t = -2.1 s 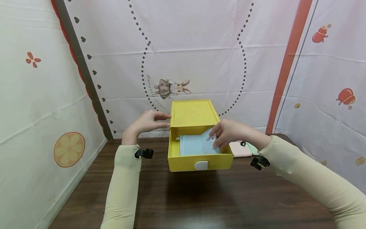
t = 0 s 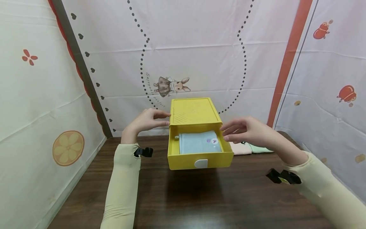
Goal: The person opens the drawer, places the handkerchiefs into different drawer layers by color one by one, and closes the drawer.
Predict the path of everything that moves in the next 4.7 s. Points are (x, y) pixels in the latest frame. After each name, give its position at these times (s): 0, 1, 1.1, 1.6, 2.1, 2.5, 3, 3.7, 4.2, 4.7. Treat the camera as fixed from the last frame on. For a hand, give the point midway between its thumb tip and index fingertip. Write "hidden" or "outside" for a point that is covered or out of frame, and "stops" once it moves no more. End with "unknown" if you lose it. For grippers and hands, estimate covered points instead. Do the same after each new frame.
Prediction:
yellow drawer with white handle: (200, 155) (200, 155) (200, 155) (200, 155) (200, 155) (200, 155) (200, 155) (200, 153) (199, 150) (198, 144)
right hand: (221, 136) (227, 157) (227, 159) (224, 169) (217, 177) (209, 176) (203, 175) (202, 171) (202, 163) (200, 157)

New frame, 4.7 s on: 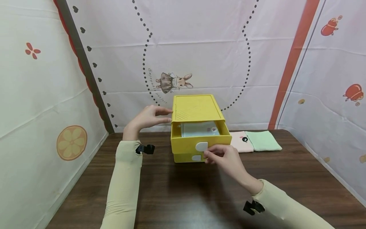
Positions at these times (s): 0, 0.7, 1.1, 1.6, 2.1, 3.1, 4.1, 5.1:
yellow drawer with white handle: (201, 141) (200, 136) (199, 133) (199, 131) stops
right hand: (202, 154) (201, 146) (200, 142) (200, 140) (199, 137) (200, 138) (199, 149) (200, 154)

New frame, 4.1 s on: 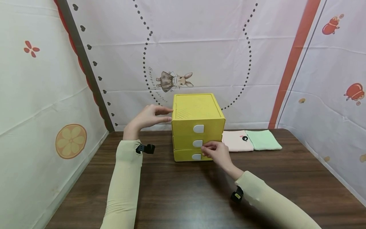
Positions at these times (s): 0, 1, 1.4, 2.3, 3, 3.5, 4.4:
yellow drawer with white handle: (197, 142) (198, 145) (199, 148) (200, 154) (201, 161) (201, 164) (200, 164)
right hand: (199, 148) (200, 153) (201, 156) (203, 167) (204, 175) (205, 179) (205, 180)

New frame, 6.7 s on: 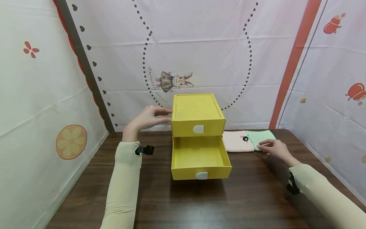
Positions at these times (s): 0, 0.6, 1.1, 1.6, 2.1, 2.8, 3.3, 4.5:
light green folded handkerchief: (262, 139) (262, 139) (262, 139) (264, 141) (264, 141) (265, 141) (265, 139) (272, 135)
right hand: (257, 146) (269, 140) (271, 142) (271, 143) (270, 142) (271, 142) (271, 139) (278, 132)

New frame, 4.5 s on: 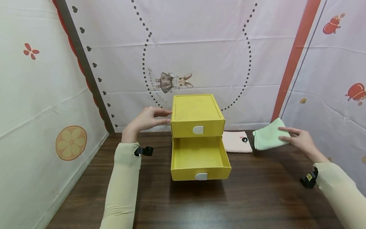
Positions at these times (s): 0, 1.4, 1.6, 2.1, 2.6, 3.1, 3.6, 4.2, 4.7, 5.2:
light green folded handkerchief: (271, 135) (265, 138) (263, 138) (256, 139) (246, 141) (232, 144) (220, 145) (211, 148) (210, 152) (209, 155)
right hand: (278, 133) (276, 135) (275, 135) (269, 136) (258, 136) (242, 138) (229, 140) (219, 144) (215, 149) (215, 151)

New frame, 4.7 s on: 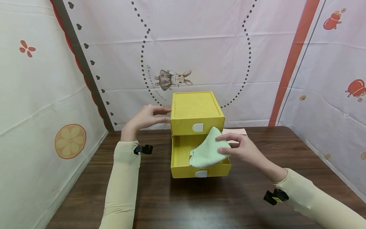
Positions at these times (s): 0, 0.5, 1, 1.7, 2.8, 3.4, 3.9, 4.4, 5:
light green folded handkerchief: (209, 150) (209, 152) (207, 152) (206, 151) (205, 152) (200, 152) stops
right hand: (215, 146) (215, 148) (213, 148) (211, 149) (212, 151) (208, 152) (208, 151) (208, 151) (210, 147)

